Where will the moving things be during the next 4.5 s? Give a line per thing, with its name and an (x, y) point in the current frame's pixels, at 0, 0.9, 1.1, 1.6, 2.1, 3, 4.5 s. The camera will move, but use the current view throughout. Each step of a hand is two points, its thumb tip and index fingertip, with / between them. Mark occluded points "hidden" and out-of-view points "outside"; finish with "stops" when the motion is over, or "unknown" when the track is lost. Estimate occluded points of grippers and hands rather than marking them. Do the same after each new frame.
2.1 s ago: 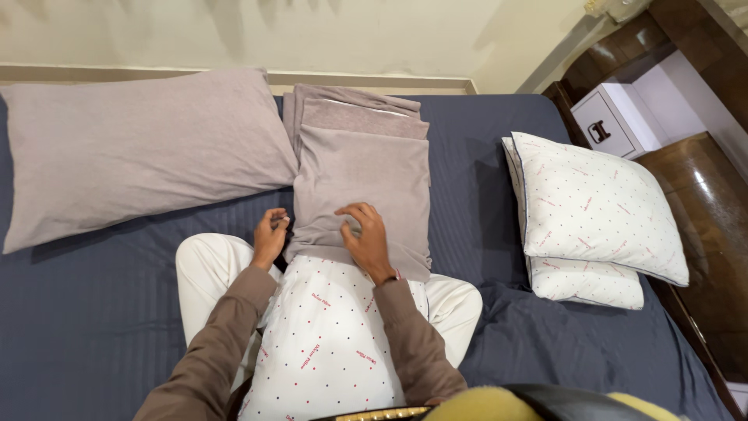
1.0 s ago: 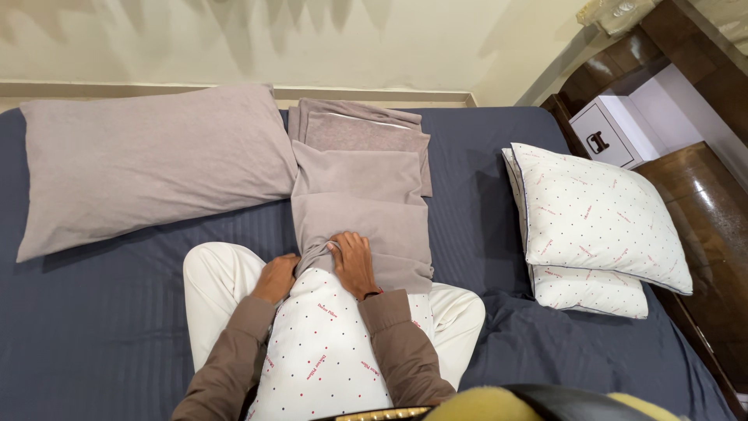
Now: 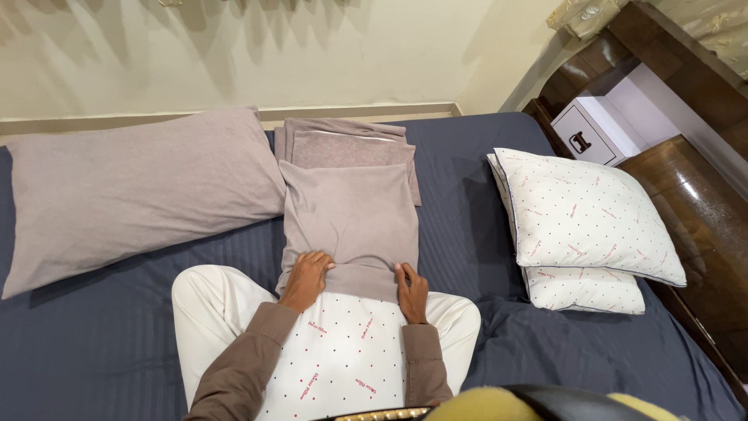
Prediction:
white dotted pillow: (342, 343) (349, 343) (356, 343) (362, 341) (344, 341) (329, 341) (329, 341)
left hand: (330, 264)/(329, 268) (369, 254)/(367, 242) (409, 268)/(410, 253) (411, 277)/(409, 272) (336, 265)/(331, 256) (300, 252)/(299, 252) (322, 252)/(320, 235)
right hand: (398, 265)/(399, 277) (422, 267)/(418, 263) (422, 271)/(418, 266) (424, 274)/(423, 265) (410, 275)/(408, 269) (338, 260)/(340, 253) (356, 262)/(358, 264)

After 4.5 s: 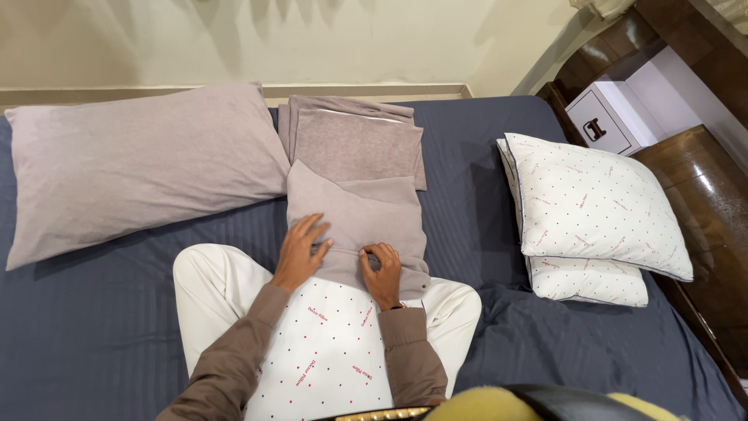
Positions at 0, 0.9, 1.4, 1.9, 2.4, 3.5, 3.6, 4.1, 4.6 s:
taupe pillowcase: (356, 230) (353, 230) (353, 231) (355, 234) (358, 235) (355, 231) (355, 235) (356, 238) (368, 216)
white dotted pillow: (333, 330) (335, 330) (342, 330) (342, 330) (342, 331) (333, 327) (334, 326) (340, 325) (351, 311)
left hand: (328, 240)/(325, 223) (316, 243)/(317, 231) (309, 242)/(312, 233) (307, 242)/(305, 245) (321, 248)/(322, 245) (299, 230)/(297, 226) (295, 224)/(286, 215) (305, 229)/(300, 233) (322, 215)/(305, 207)
right hand: (362, 251)/(364, 253) (417, 242)/(416, 234) (420, 252)/(415, 247) (426, 252)/(423, 250) (408, 253)/(409, 267) (395, 246)/(395, 246) (408, 253)/(411, 244) (423, 246)/(422, 248) (416, 222)/(424, 223)

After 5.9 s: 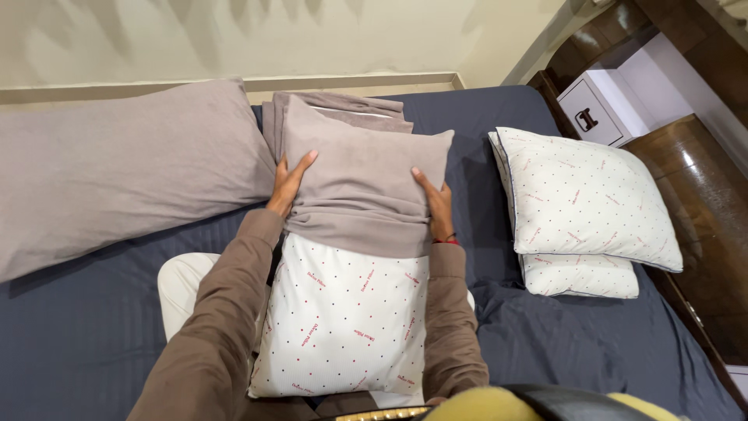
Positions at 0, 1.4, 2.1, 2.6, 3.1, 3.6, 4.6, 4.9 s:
taupe pillowcase: (363, 187) (355, 212) (353, 221) (347, 217) (351, 214) stops
white dotted pillow: (351, 287) (348, 320) (342, 322) (339, 318) (342, 317) (338, 311) stops
left hand: (313, 157)/(301, 150) (358, 262)/(353, 234) (336, 271)/(334, 253) (322, 255)/(323, 249) (324, 253)/(327, 250) (297, 239)/(294, 216) (323, 244)/(323, 234) (333, 235)/(335, 220)
right hand: (415, 176)/(421, 175) (364, 257)/(370, 228) (348, 261)/(344, 239) (345, 260)/(342, 247) (347, 254)/(346, 250) (340, 264)/(343, 247) (328, 258)/(339, 217) (331, 251)/(339, 228)

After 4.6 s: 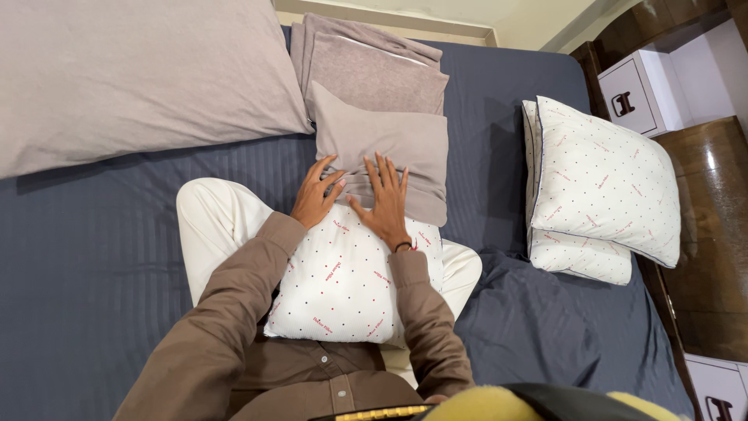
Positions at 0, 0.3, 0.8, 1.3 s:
left hand: (343, 183)/(344, 173) (355, 176)/(359, 161) (357, 184)/(360, 167) (358, 184)/(360, 169)
right hand: (348, 198)/(366, 158) (351, 192)/(363, 170) (390, 185)/(401, 166) (408, 189)/(424, 168)

